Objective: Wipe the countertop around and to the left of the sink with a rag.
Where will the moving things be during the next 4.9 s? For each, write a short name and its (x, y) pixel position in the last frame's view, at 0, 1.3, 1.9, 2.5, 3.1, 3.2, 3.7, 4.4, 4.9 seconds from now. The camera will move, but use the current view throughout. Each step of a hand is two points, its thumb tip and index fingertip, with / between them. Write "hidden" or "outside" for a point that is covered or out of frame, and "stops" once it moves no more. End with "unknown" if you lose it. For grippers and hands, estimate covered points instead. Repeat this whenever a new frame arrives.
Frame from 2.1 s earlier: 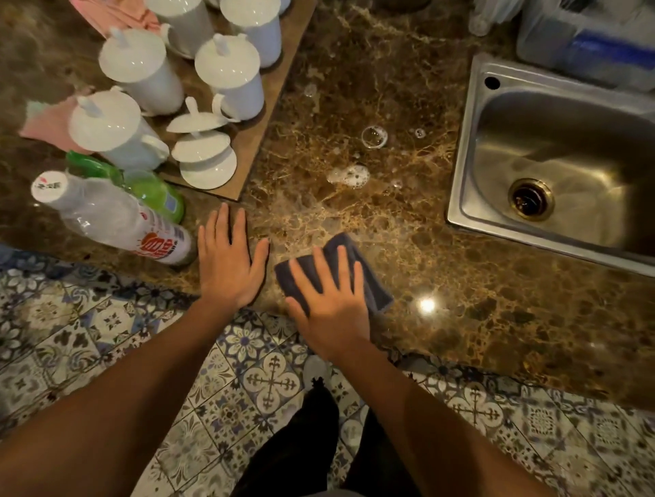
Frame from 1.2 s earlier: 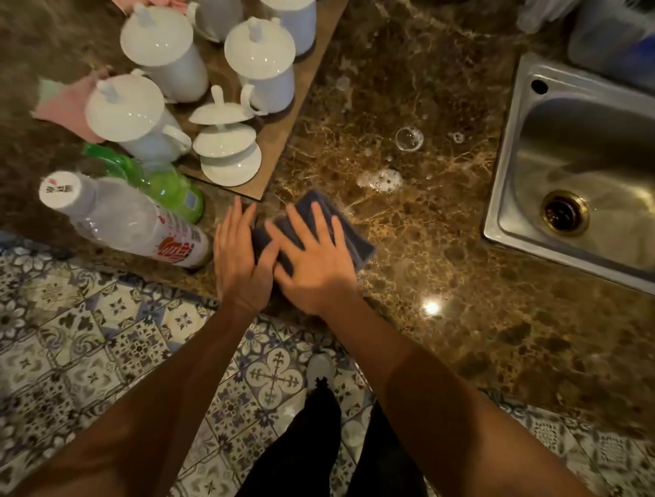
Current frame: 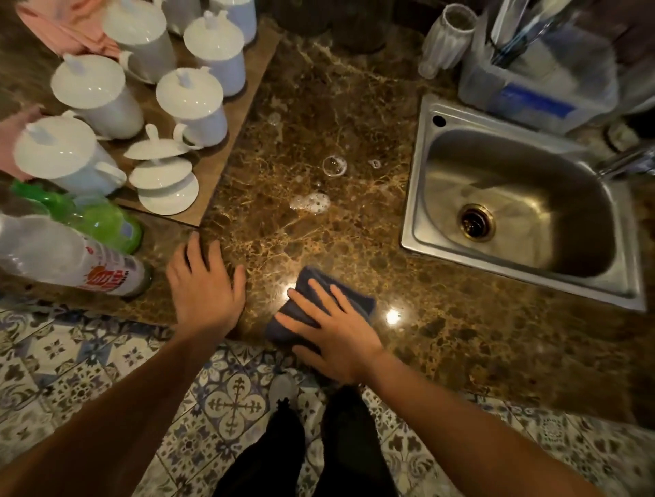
dark gray rag: (321, 307) (402, 185) (400, 146) (405, 145) (407, 145) (408, 142) (368, 151) (348, 150) (359, 121)
left hand: (236, 265)/(208, 245) (339, 244)/(298, 237) stops
right hand: (295, 345)/(279, 311) (393, 188)/(399, 172) (394, 140)/(400, 127) (397, 140)/(399, 127) (394, 142)/(414, 126) (395, 141)/(411, 122) (345, 158)/(340, 133) (320, 175)/(306, 152) (341, 130)/(337, 105)

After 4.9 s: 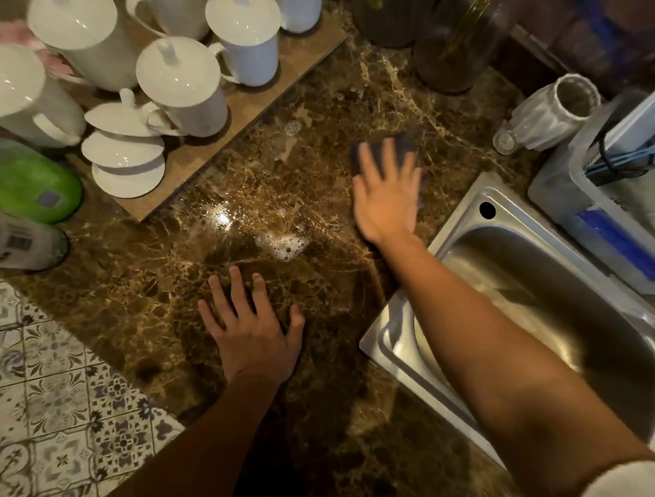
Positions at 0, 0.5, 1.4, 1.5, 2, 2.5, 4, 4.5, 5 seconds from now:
dark gray rag: (385, 174) (421, 176) (277, 231) (257, 227) (364, 145) (216, 227) (235, 237) (310, 165) (288, 202)
left hand: (291, 307)/(248, 281) (291, 307)/(249, 281) (291, 307)/(250, 285) (292, 308)/(250, 287) (292, 308)/(251, 281) (291, 306)/(251, 285) (225, 313)/(169, 292) (226, 312)/(168, 290) (228, 313)/(176, 287)
right hand: (358, 177)/(368, 144) (427, 158)/(424, 141) (238, 252)/(235, 212) (225, 253)/(207, 225) (327, 135)/(340, 107) (200, 266)/(182, 260) (191, 262)/(179, 229) (267, 158)/(274, 130) (270, 233)/(247, 209)

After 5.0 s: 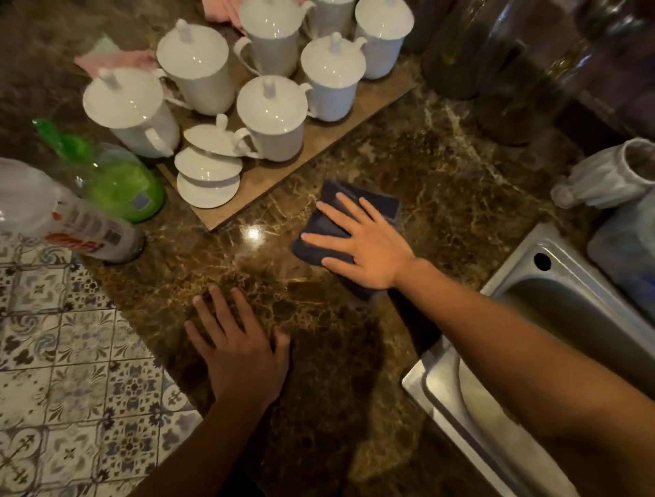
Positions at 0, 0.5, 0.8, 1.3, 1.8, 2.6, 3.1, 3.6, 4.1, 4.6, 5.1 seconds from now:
dark gray rag: (346, 230) (449, 153) (444, 201) (502, 189) (448, 273) (404, 383) (443, 395) outside outside (451, 424) (454, 386)
left hand: (274, 329)/(230, 297) (341, 265)/(307, 232) (350, 259)/(309, 226) (348, 258)/(309, 225) (350, 258)/(310, 223) (356, 279)/(332, 240) (386, 384)/(372, 341) (392, 382)/(381, 341) (395, 385)/(381, 341) (396, 384)/(381, 341) (430, 298)/(431, 265)
right hand: (325, 256)/(306, 231) (421, 145)/(423, 124) (406, 201)/(412, 173) (472, 184)/(479, 162) (428, 291)/(424, 260) (375, 399)/(389, 358) (415, 389)/(444, 364) (530, 484)/(515, 478) outside (444, 417)/(455, 395) (440, 372)/(463, 354)

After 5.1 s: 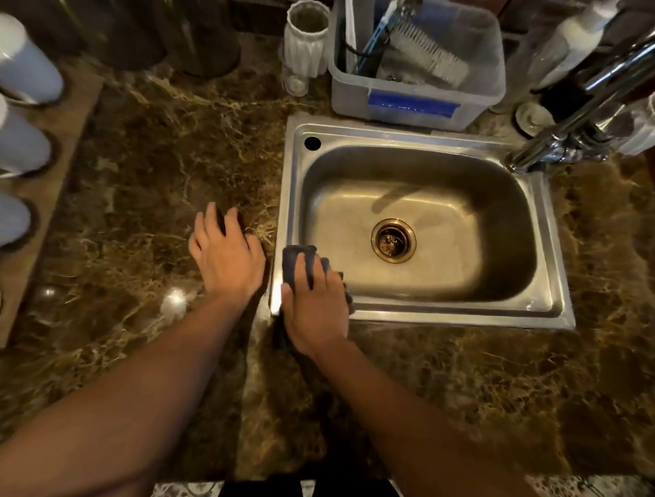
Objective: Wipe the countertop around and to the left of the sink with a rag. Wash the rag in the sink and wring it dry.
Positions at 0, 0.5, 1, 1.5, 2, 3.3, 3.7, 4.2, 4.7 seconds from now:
dark gray rag: (310, 282) (302, 157) (362, 151) (356, 147) (445, 158) (332, 387) outside outside (631, 294)
left hand: (247, 237)/(230, 213) (259, 193)/(238, 180) (291, 188)/(239, 180) (290, 191)/(240, 182) (290, 194)/(239, 184) (337, 383)/(327, 362) (287, 482)/(292, 493) outside/(577, 496) (617, 300)/(592, 260)
right hand: (287, 282)/(304, 255) (278, 157)/(292, 130) (347, 162)/(355, 132) (338, 166)/(342, 131) (436, 186)/(438, 141) (318, 355)/(328, 337) outside/(373, 437) outside/(571, 465) outside

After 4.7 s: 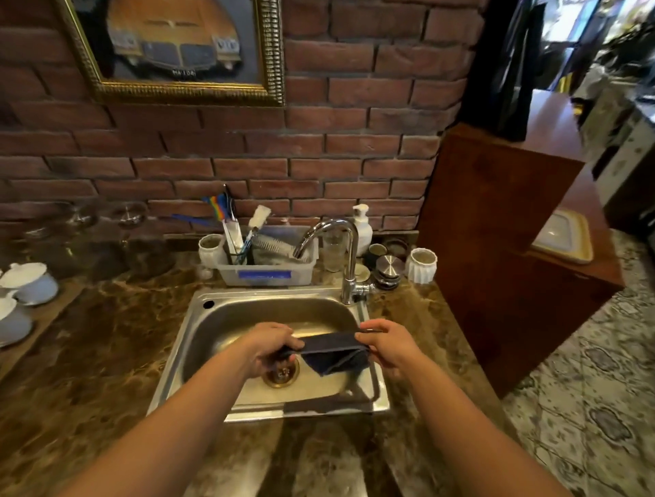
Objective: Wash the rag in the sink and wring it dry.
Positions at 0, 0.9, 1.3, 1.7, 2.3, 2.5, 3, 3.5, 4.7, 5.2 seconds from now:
dark gray rag: (330, 350) (302, 302) (301, 307) (289, 302) (281, 308) (288, 307) (289, 316) (285, 323) (286, 320) (262, 296)
left hand: (301, 350)/(300, 334) (295, 271)/(307, 284) (293, 266)/(300, 277) (284, 263)/(294, 276) (267, 270)/(285, 279) (268, 290)/(281, 294) (282, 278)/(293, 295) (281, 285)/(300, 294) (283, 289)/(285, 300) unknown
right hand: (356, 339)/(357, 331) (376, 281)/(370, 288) (369, 285)/(366, 286) (374, 281)/(365, 289) (296, 302)/(280, 313) (288, 269)/(275, 288) (290, 294)/(287, 302) (270, 278)/(275, 288) (285, 302)/(280, 305) (246, 288)/(246, 293)

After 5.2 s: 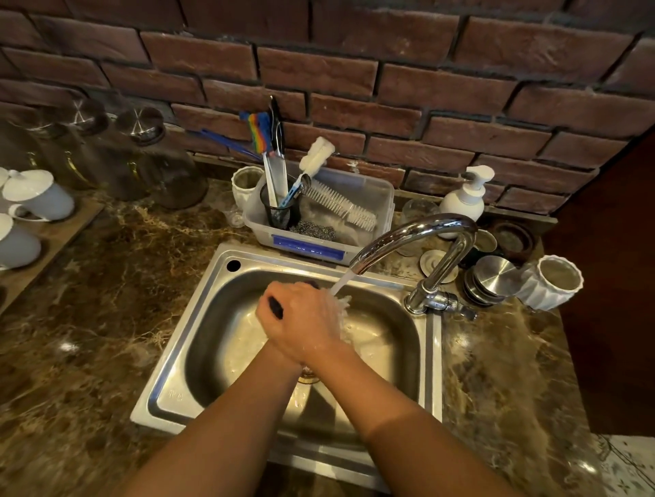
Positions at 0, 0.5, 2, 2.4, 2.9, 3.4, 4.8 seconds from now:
dark gray rag: (289, 312) (321, 323) (329, 319) (332, 320) (322, 320) (334, 324) (315, 333)
right hand: (266, 297)/(267, 298) (334, 304)/(330, 316) (447, 300)/(469, 305) (337, 289)/(324, 292) (305, 293)/(310, 305) (319, 294)/(319, 302) (295, 313)/(308, 300)

